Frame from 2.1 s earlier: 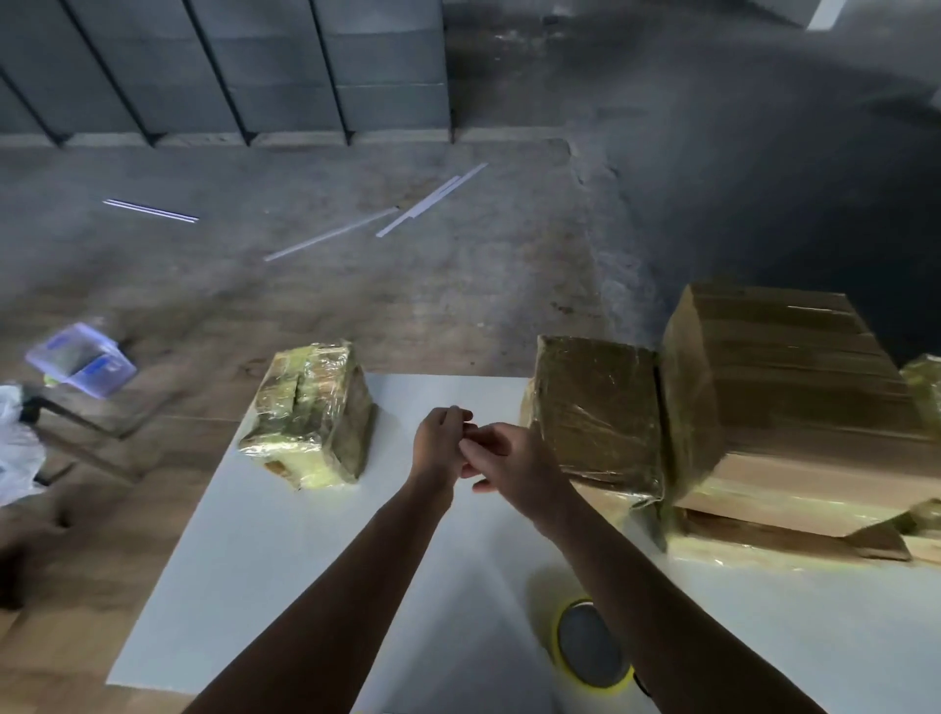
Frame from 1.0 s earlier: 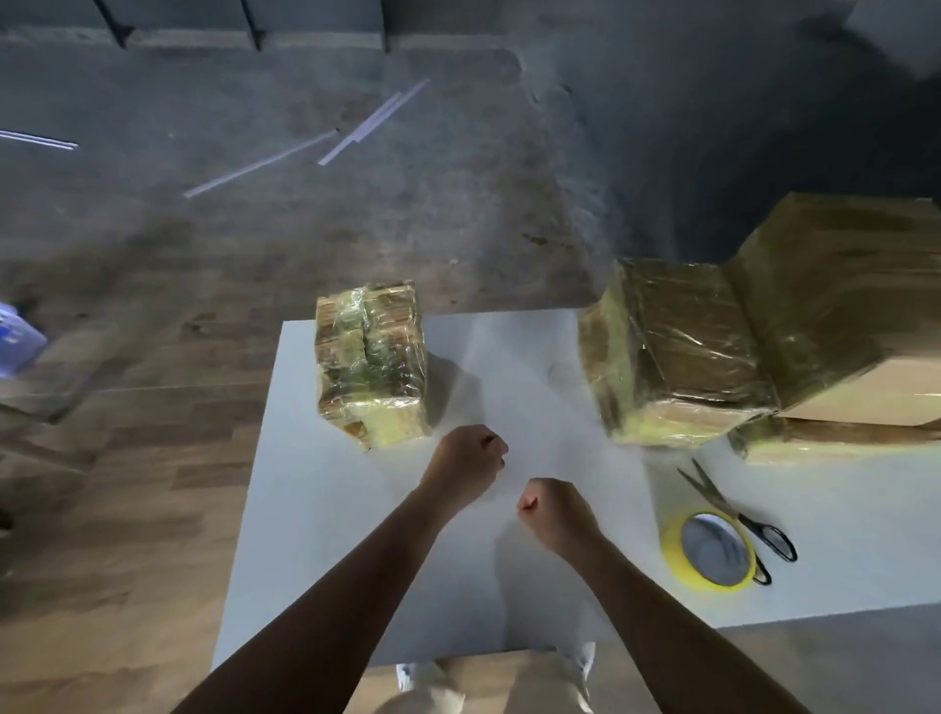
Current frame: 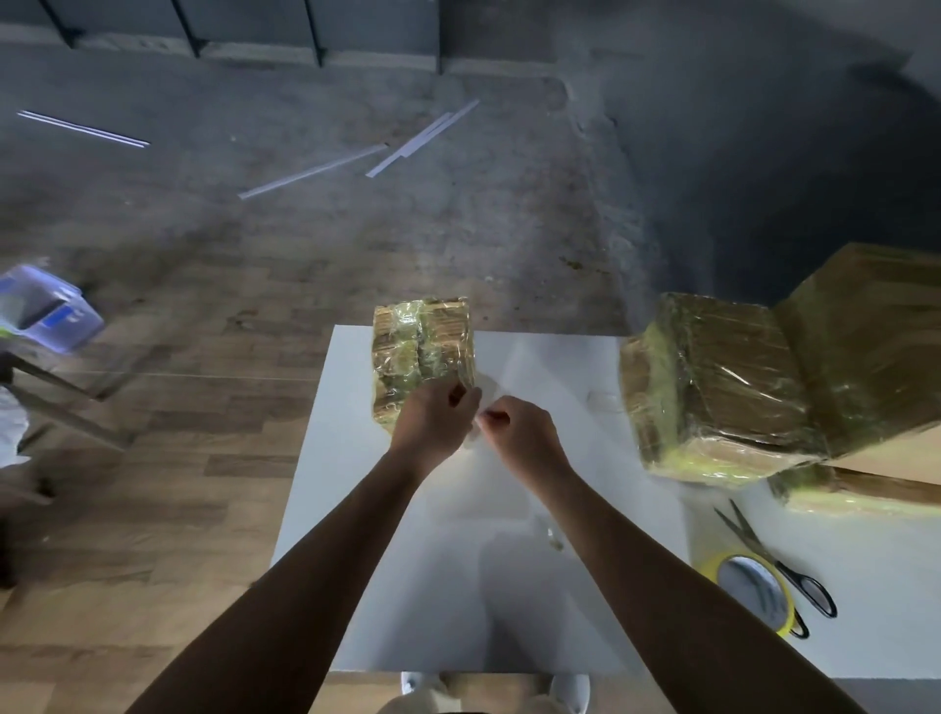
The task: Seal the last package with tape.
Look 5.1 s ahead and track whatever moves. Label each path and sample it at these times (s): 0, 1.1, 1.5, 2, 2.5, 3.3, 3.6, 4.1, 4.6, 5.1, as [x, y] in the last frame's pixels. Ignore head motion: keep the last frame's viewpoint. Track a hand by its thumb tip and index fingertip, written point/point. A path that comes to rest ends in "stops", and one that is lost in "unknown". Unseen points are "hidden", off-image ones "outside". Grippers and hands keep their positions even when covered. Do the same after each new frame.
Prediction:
small tape-wrapped cardboard package: [422, 356] [447, 386] [497, 396] [572, 464] [616, 511] [624, 512] [632, 519] stops
left hand: [471, 392]/[467, 414] [447, 405]/[449, 414] [503, 396]/[422, 341] [575, 448]/[521, 380] [628, 500]/[581, 441] [598, 538]/[630, 490] [619, 540]/[618, 499] [605, 545]/[613, 515] [603, 538]/[617, 484] [802, 565]/[817, 560]
right hand: [483, 414]/[486, 423] [502, 395]/[500, 400] [555, 411]/[557, 417] [582, 437]/[616, 392] [603, 495]/[644, 401] [618, 493]/[607, 445] [625, 499]/[604, 465] [629, 498]/[604, 453] [671, 479]/[645, 455] [800, 543]/[778, 527]

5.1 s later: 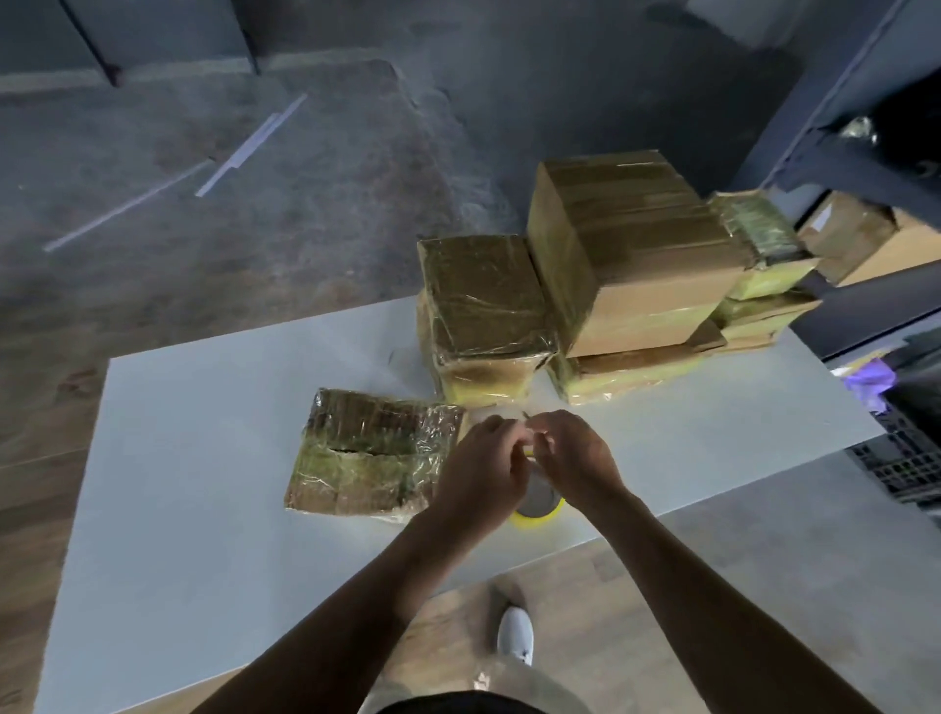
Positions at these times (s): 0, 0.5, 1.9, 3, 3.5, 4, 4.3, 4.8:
yellow packing tape roll: [535, 493] [532, 489] [422, 368] [349, 433] [349, 447] stops
left hand: [513, 448]/[527, 440] [518, 447]/[524, 448] [378, 358]/[382, 376] [285, 414]/[283, 439] [233, 416]/[238, 433] [240, 433]/[237, 454] [259, 443]/[244, 465] [310, 455]/[298, 474]
right hand: [537, 431]/[528, 423] [556, 475]/[567, 464] [445, 393]/[462, 351] [352, 443]/[325, 407] [337, 460]/[329, 425] [329, 451]/[321, 420] stops

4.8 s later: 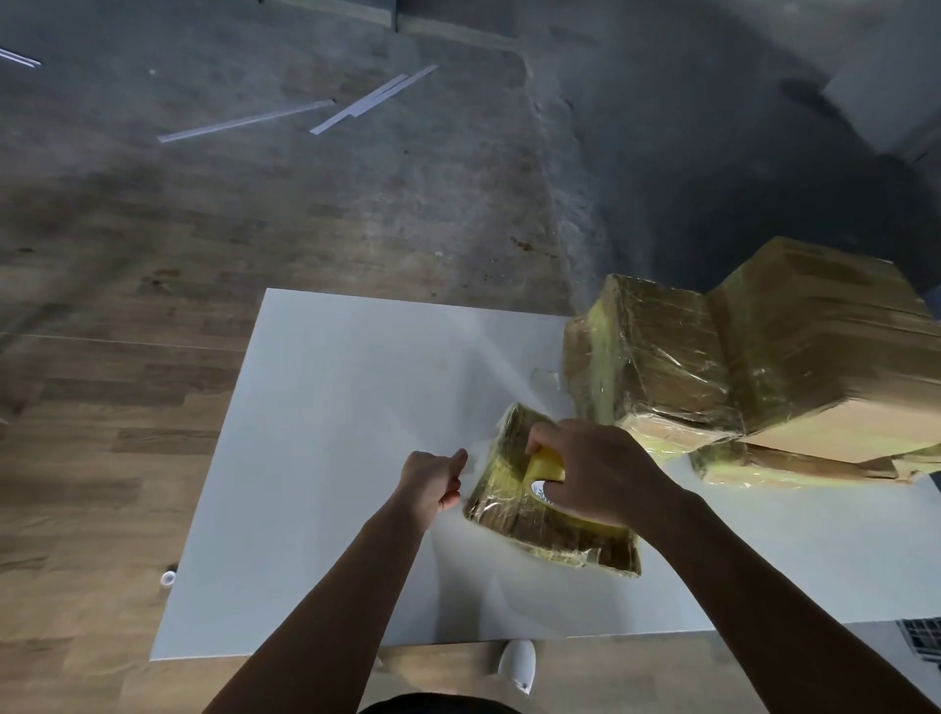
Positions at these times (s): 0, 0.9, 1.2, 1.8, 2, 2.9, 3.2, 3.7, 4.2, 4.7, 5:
small tape-wrapped cardboard package: [544, 501] [550, 499] [552, 503] [547, 492] [547, 490] [552, 488] [553, 485] [541, 481] stops
yellow packing tape roll: [560, 486] [563, 479] [581, 488] [603, 496] [617, 502] [685, 516] [681, 526] [689, 534] [718, 567] [674, 556] [672, 553]
left hand: [465, 456]/[456, 473] [497, 436]/[496, 449] [507, 426]/[501, 465] [532, 454]/[496, 447] [531, 453]/[495, 450] [569, 532]/[571, 475] [572, 527]/[566, 480] [576, 538]/[592, 479] [582, 529]/[598, 469] [611, 552]/[593, 519] [600, 581]/[598, 516]
right hand: [532, 479]/[526, 443] [540, 483]/[523, 431] [569, 503]/[558, 444] [590, 508]/[589, 453] [605, 517]/[594, 459] [665, 537]/[675, 471] [659, 541]/[649, 495] [665, 528]/[647, 481] [695, 563]/[679, 521] [659, 551]/[639, 508] [659, 549]/[637, 506]

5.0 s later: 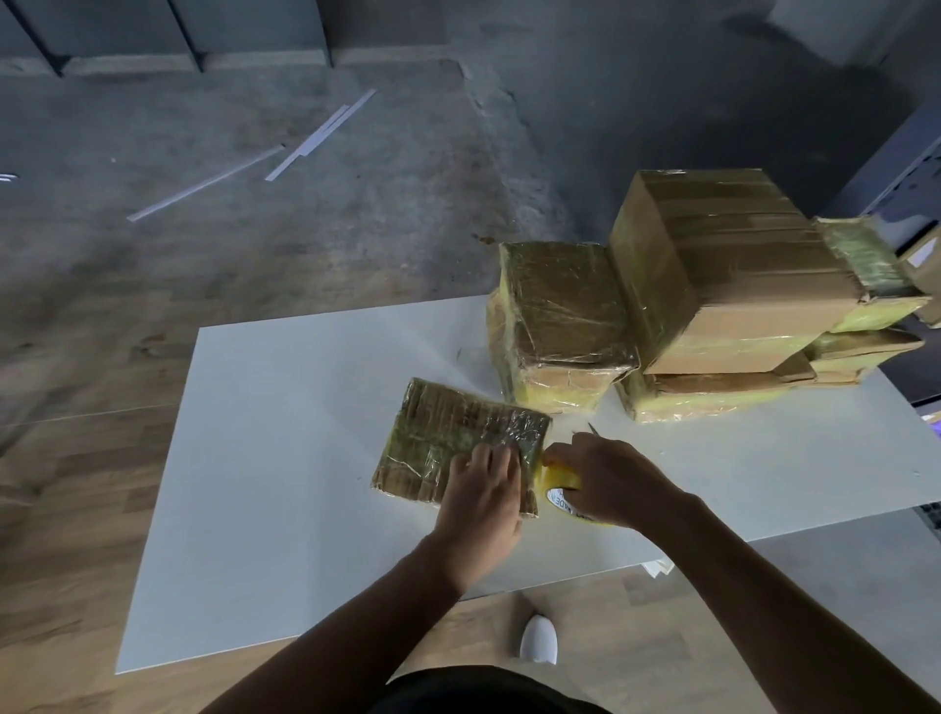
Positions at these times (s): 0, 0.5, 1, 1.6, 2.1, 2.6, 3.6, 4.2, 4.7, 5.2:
small tape-wrapped cardboard package: [462, 448] [453, 438] [426, 445] [382, 443] [379, 439] [387, 428] [388, 428] [385, 432] [377, 426] [389, 454]
yellow packing tape roll: [572, 490] [575, 483] [445, 403] [423, 425] [432, 421] [488, 458] [494, 465] [515, 476] [482, 471] [422, 424]
left hand: [507, 529]/[500, 470] [509, 492]/[543, 424] [394, 462]/[391, 414] [357, 465]/[355, 414] [354, 485]/[361, 426] [368, 463]/[379, 443] [437, 488]/[448, 442] [444, 488]/[469, 427] [408, 444]/[449, 400] [318, 464]/[351, 407]
right hand: [558, 489]/[538, 453] [557, 484]/[545, 448] [455, 427]/[429, 372] [429, 418]/[382, 374] [429, 419]/[399, 377] [478, 450]/[440, 417] [490, 472]/[463, 424] [502, 483]/[493, 452] [484, 475]/[467, 442] [431, 438]/[394, 378]

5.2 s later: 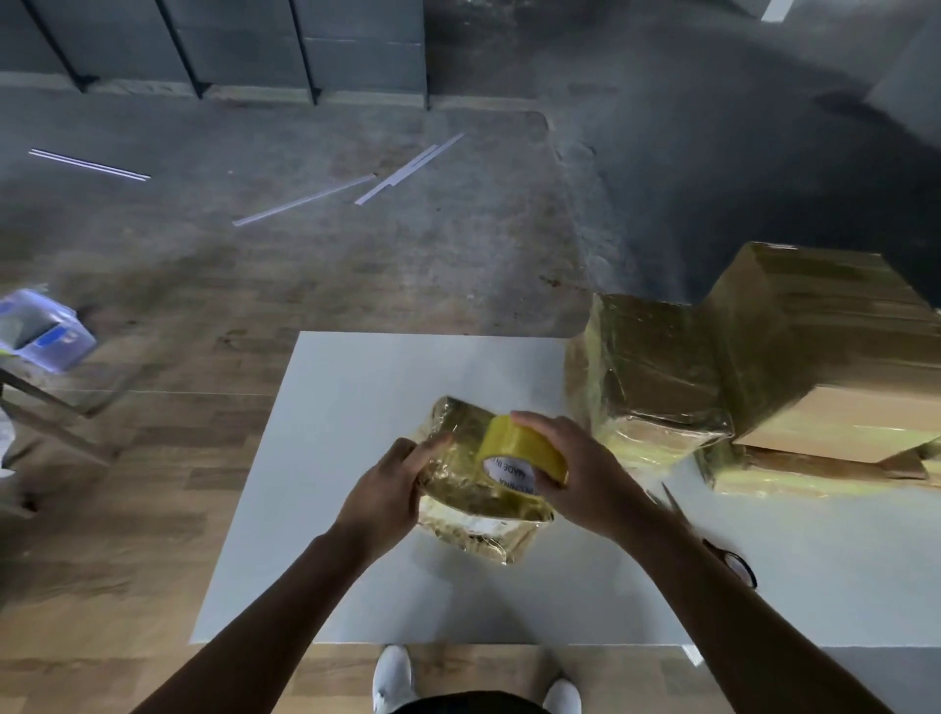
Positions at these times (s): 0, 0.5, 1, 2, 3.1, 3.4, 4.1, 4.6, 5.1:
small tape-wrapped cardboard package: [478, 480] [448, 482] [457, 478] [455, 474] [459, 471] [461, 474] [475, 453] [457, 461] [452, 460]
yellow packing tape roll: [522, 456] [497, 470] [512, 472] [544, 504] [562, 511] [567, 519] [576, 479] [494, 445] [500, 435]
left hand: [410, 477]/[449, 429] [393, 490]/[407, 436] [431, 506]/[429, 436] [459, 525]/[468, 473] [496, 501]/[534, 473] [498, 508]/[531, 462] [478, 477]/[515, 433] [427, 472]/[426, 425] [416, 465]/[414, 424]
right hand: [525, 472]/[506, 409] [487, 472]/[461, 424] [511, 489]/[484, 440] [542, 501]/[515, 469] [556, 521]/[542, 471] [566, 527]/[560, 493] [581, 476]/[559, 427] [510, 450]/[474, 391] [513, 450]/[487, 396]

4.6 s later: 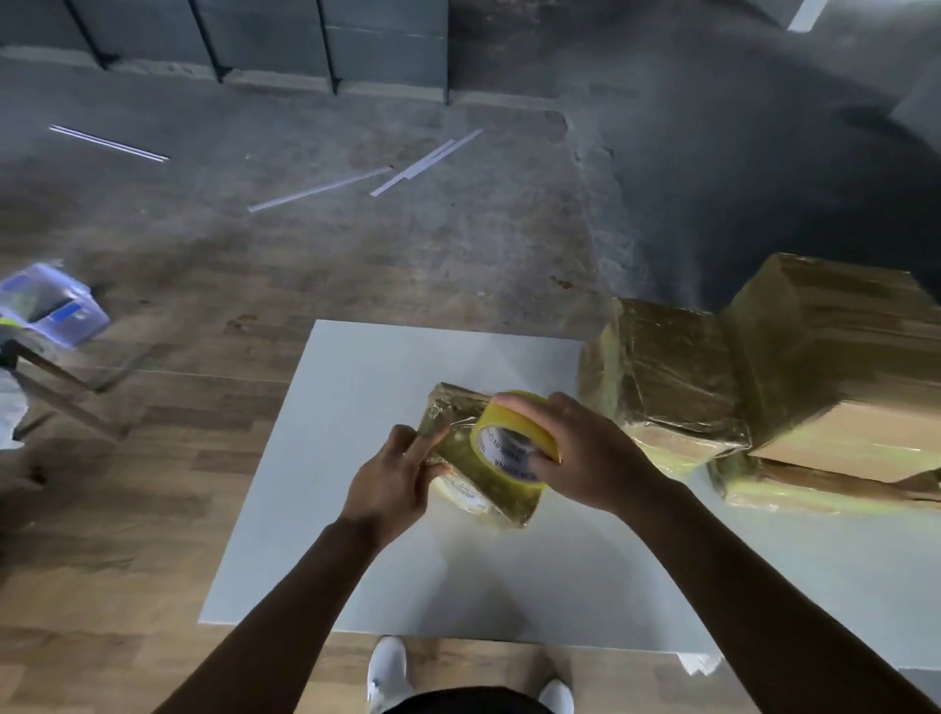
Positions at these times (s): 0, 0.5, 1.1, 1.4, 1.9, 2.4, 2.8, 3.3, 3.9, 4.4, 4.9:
small tape-wrapped cardboard package: [473, 456] [468, 455] [483, 451] [482, 451] [480, 453] [481, 454] [482, 448] [506, 463] [468, 456] [456, 456] [460, 455]
yellow packing tape roll: [515, 442] [521, 433] [577, 481] [578, 487] [581, 481] [587, 520] [558, 507] [556, 442] [558, 469] [542, 480] [554, 509]
left hand: [444, 466]/[444, 419] [432, 458]/[431, 417] [433, 464]/[436, 413] [456, 481]/[483, 426] [479, 506]/[490, 449] [491, 493]/[513, 428] [508, 480]/[553, 430] [456, 482]/[497, 422] [394, 474]/[429, 417] [412, 493]/[434, 432] [468, 502]/[486, 453]
right hand: [530, 448]/[497, 387] [534, 448]/[511, 393] [584, 472]/[547, 424] [583, 474]/[548, 427] [581, 483]/[563, 446] [567, 502]/[557, 472] [558, 498]/[542, 458] [559, 457]/[556, 399] [566, 482]/[539, 427] [534, 492]/[514, 454] [551, 521]/[535, 472]

